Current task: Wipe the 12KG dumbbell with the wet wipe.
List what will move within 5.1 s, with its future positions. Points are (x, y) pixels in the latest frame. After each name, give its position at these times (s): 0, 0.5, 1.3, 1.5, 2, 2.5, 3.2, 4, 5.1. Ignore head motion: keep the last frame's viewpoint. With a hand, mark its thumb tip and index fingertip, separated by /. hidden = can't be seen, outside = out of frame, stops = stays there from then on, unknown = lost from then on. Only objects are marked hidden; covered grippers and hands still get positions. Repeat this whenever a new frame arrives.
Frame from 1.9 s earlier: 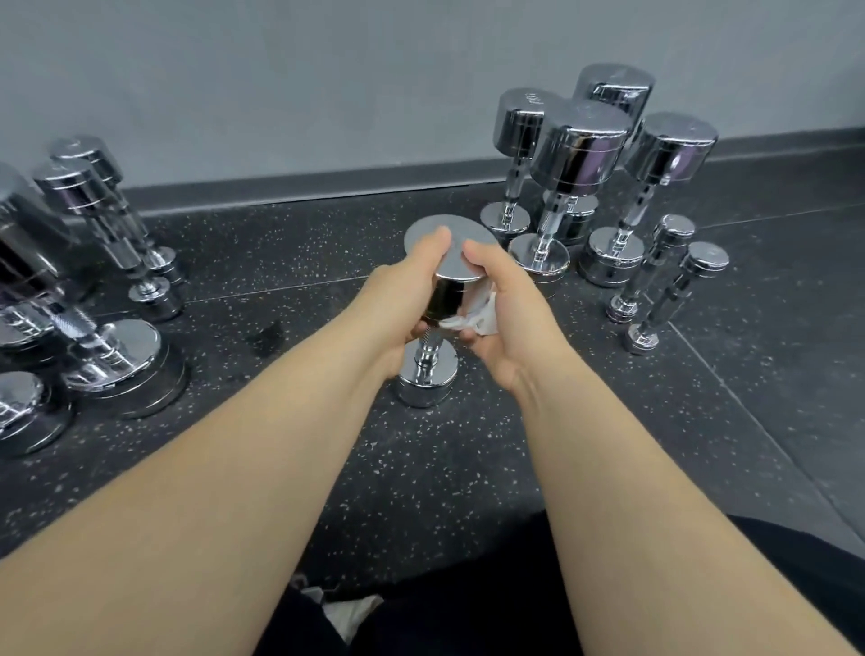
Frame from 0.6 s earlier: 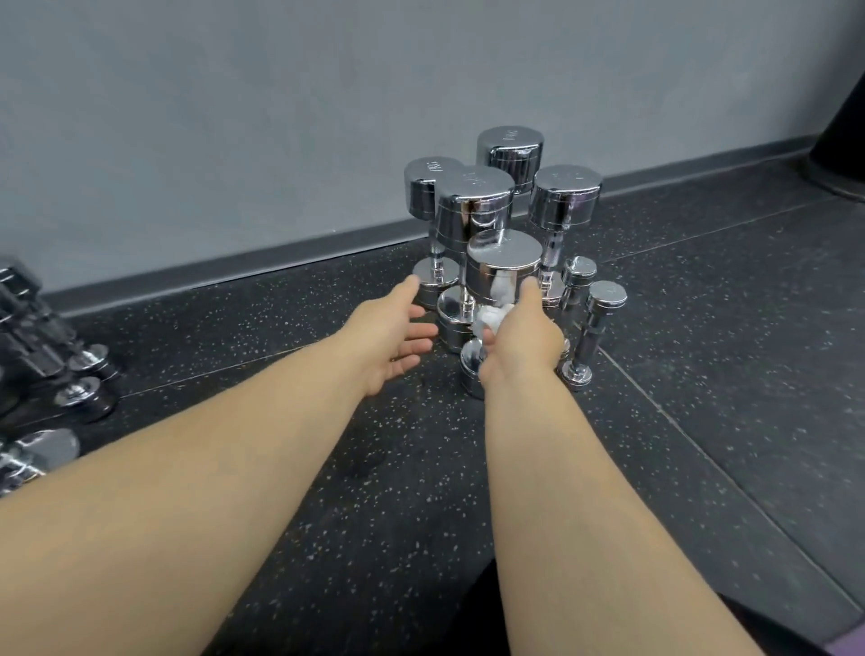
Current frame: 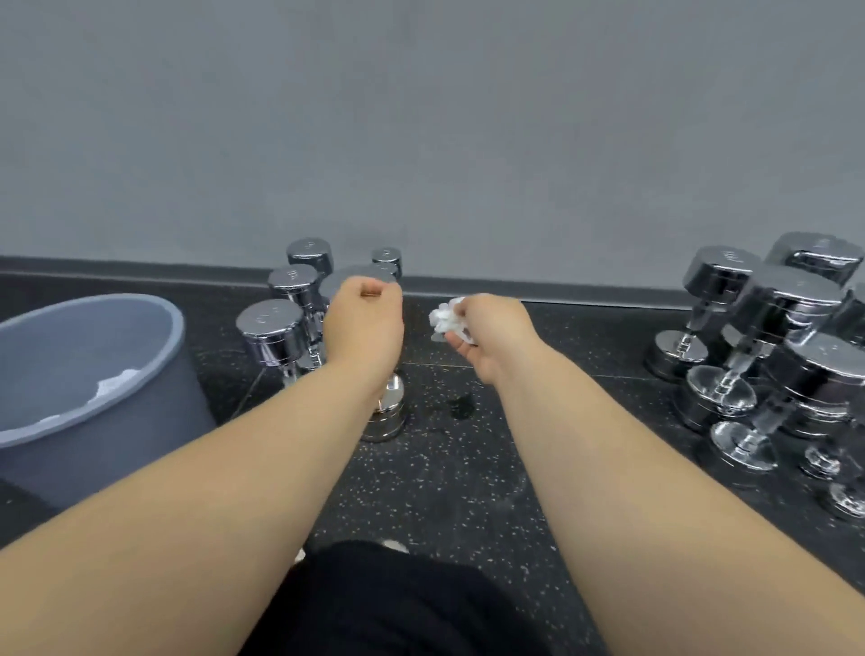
large chrome dumbbell (12 kg): (372, 354) (367, 347) (473, 369) (472, 415) (521, 415) (578, 404) (579, 400) (578, 401) (599, 407)
white wet wipe: (449, 321) (393, 336) (505, 438) (535, 465) (597, 457) (593, 416) (587, 348) (600, 329) (642, 337)
left hand: (388, 287)/(393, 293) (345, 270)/(353, 303) (496, 304)/(485, 332) (575, 401)/(537, 397) (632, 377)/(607, 383) (578, 326)/(601, 348) (539, 322)/(584, 332) (524, 319)/(581, 332) (633, 333)/(618, 348)
right hand: (458, 315)/(461, 312) (358, 274)/(365, 314) (514, 327)/(492, 333) (564, 407)/(532, 403) (621, 394)/(581, 391) (612, 332)/(605, 336) (618, 337)/(568, 319) (584, 337)/(594, 299) (701, 324)/(649, 312)

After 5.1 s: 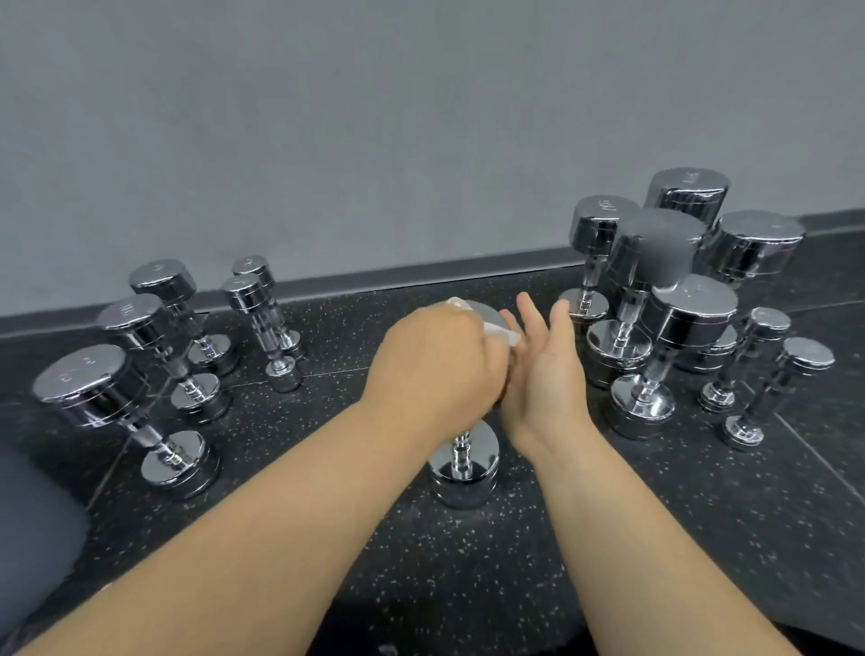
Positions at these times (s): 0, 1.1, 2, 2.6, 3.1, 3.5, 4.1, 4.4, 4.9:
white wet wipe: (487, 322) (450, 326) (453, 302) (469, 325) (510, 316) (512, 369) (510, 398) (496, 410) (507, 374)
left hand: (476, 319)/(465, 338) (456, 362)/(465, 330) (441, 301)/(459, 327) (460, 333)/(462, 298) (424, 324)/(424, 290) (420, 329)/(427, 295) (422, 334)/(426, 299) stops
right hand: (553, 294)/(510, 287) (574, 310)/(517, 303) (562, 321)/(508, 317) (486, 337)/(477, 324) (509, 338)/(496, 327) (506, 381)/(494, 378) (492, 405)/(489, 412) (472, 437)/(477, 428) (490, 391)/(493, 369)

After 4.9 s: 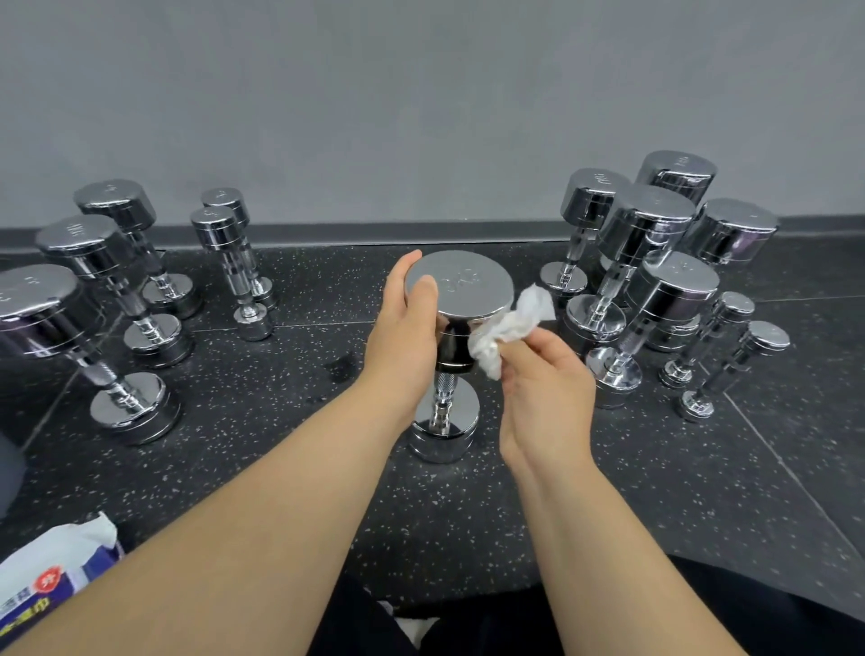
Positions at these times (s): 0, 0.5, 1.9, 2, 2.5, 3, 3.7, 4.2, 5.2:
white wet wipe: (508, 329) (471, 344) (424, 276) (439, 284) (400, 307) (438, 252) (495, 260) (498, 282) (505, 323)
left hand: (432, 280)/(434, 243) (412, 321)/(419, 334) (407, 289)/(432, 266) (409, 272)/(436, 259) (418, 323)/(427, 325) (430, 263)/(429, 246) (413, 241)/(446, 268) (404, 219)/(456, 246) (395, 268)/(433, 278)
right hand: (489, 345)/(496, 323) (465, 366)/(471, 352) (515, 354)/(504, 352) (517, 347)/(505, 344) (515, 273)/(485, 275) (514, 212)/(459, 248) (523, 251)/(463, 279) (495, 298)/(476, 289) (484, 310)/(465, 299)

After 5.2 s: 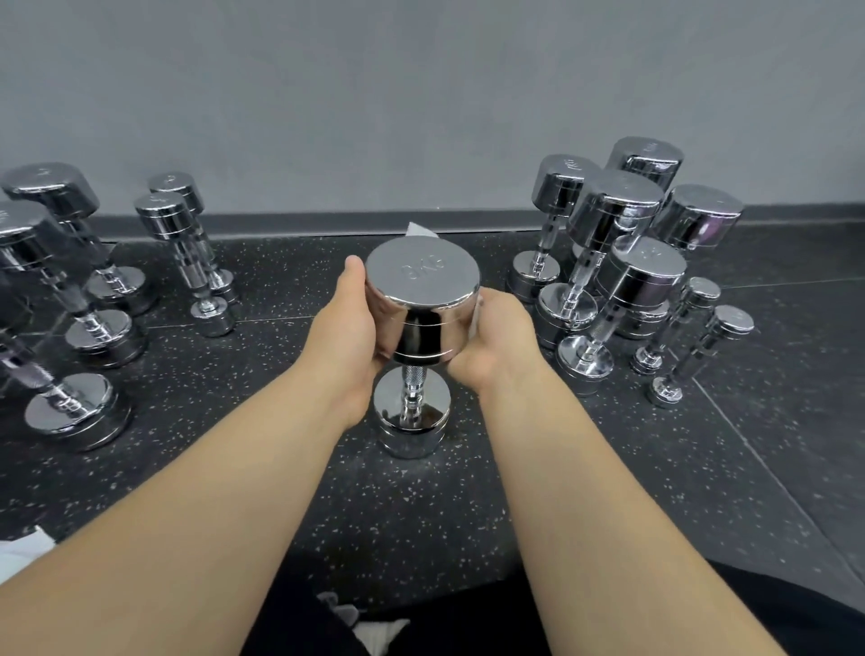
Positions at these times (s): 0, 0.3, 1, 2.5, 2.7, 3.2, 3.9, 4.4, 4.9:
large chrome dumbbell (12 kg): (418, 349) (415, 351) (416, 351) (416, 348) (416, 349) (417, 358) (413, 318) (404, 300) (405, 313)
white wet wipe: (473, 311) (455, 364) (393, 368) hidden (418, 242) (350, 296) (395, 314) hidden hidden
left hand: (353, 254)/(395, 265) (350, 280)/(386, 291) (377, 355)/(388, 336) (379, 233)/(424, 271) (380, 195)/(421, 219) (355, 324)/(392, 308) (447, 333)/(412, 308) (417, 326)/(408, 320) (399, 326)/(401, 350)
right hand: (451, 298)/(432, 288) (447, 364)/(441, 335) (457, 362)/(452, 364) (501, 284)/(471, 279) (483, 293)/(459, 289) (430, 271)/(442, 288) (425, 201)/(423, 209) (425, 304)/(412, 307) (432, 310)/(413, 324)

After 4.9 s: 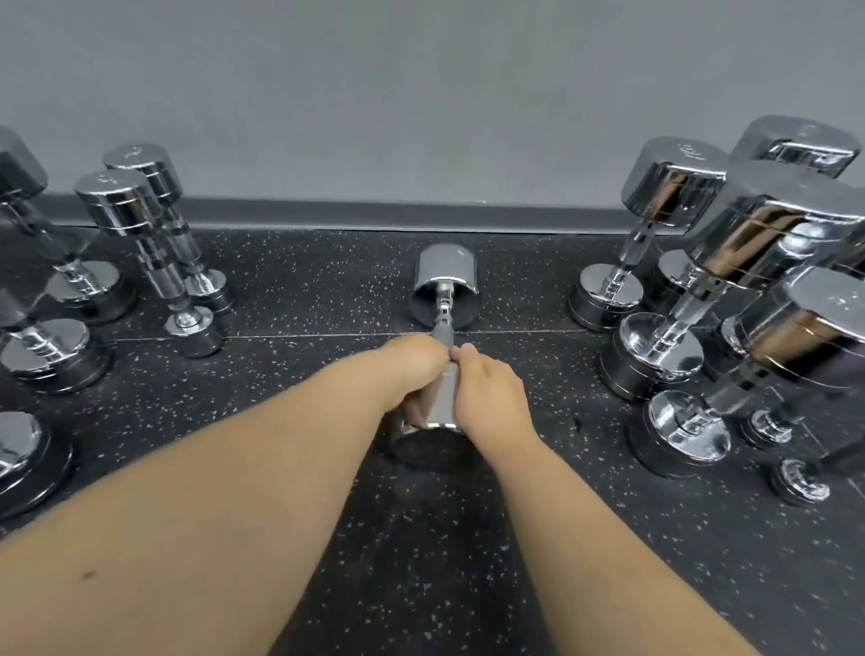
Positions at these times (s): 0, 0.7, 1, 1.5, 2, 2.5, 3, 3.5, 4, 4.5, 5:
large chrome dumbbell (12 kg): (441, 346) (433, 351) (407, 344) (388, 340) (371, 340) (374, 339) (405, 337) (357, 336) (279, 329) (296, 329) (343, 333)
white wet wipe: hidden (416, 312) (419, 304) (379, 324) (358, 315) (347, 348) (391, 325) (339, 336) (268, 332) (304, 334) (337, 336)
left hand: (431, 365)/(432, 398) (393, 335)/(419, 316) (427, 332)/(437, 319) (365, 329)/(375, 321) (365, 338)/(371, 323) (344, 341)/(367, 333) (411, 334)/(393, 347) (329, 335)/(315, 310) (242, 326)/(255, 357) (259, 306)/(288, 319) (333, 322)/(349, 333)
right hand: (479, 348)/(450, 363) (454, 363)/(436, 373) (412, 315)/(402, 311) (393, 327)/(374, 324) (378, 317)/(357, 312) (357, 336)/(343, 344) (418, 324)/(375, 344) (347, 320)/(326, 337) (283, 335)/(268, 336) (283, 329)/(280, 341) (337, 307)/(316, 335)

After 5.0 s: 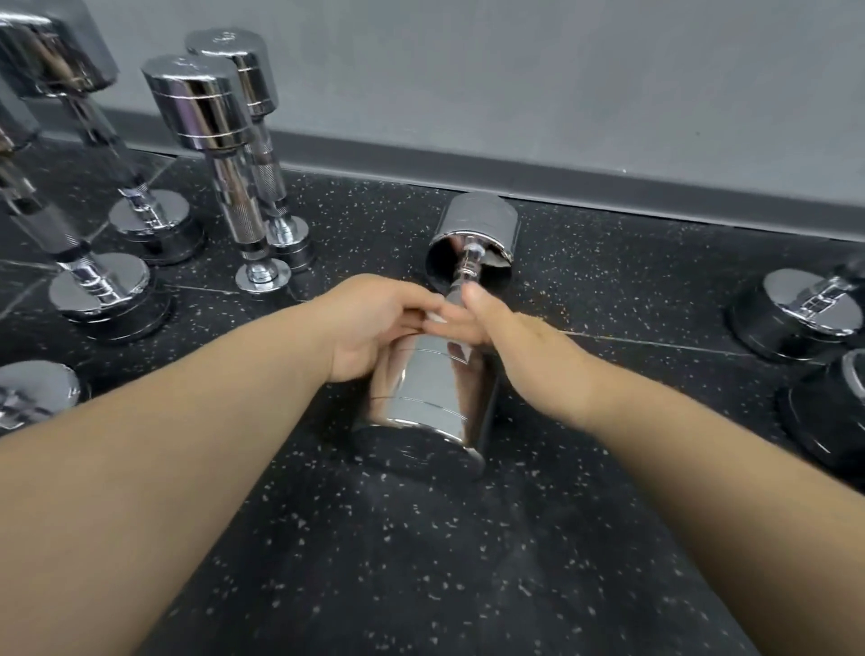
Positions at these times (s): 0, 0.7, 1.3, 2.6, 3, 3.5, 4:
large chrome dumbbell (12 kg): (453, 318) (562, 342) (668, 369) (699, 388) (718, 448) (694, 486) (688, 484)
white wet wipe: (446, 322) (573, 324) (683, 363) (619, 443) (640, 506) (588, 577) (588, 583)
left hand: (440, 301)/(455, 318) (545, 339)/(568, 332) (683, 402)/(657, 405) (735, 537)/(650, 424) (757, 647)/(677, 514) outside/(620, 522) outside/(620, 503)
right hand: (464, 283)/(419, 317) (613, 335)/(576, 337) (712, 384)/(678, 388) (697, 557)/(714, 449) outside/(720, 539) outside/(703, 543) outside/(705, 570)

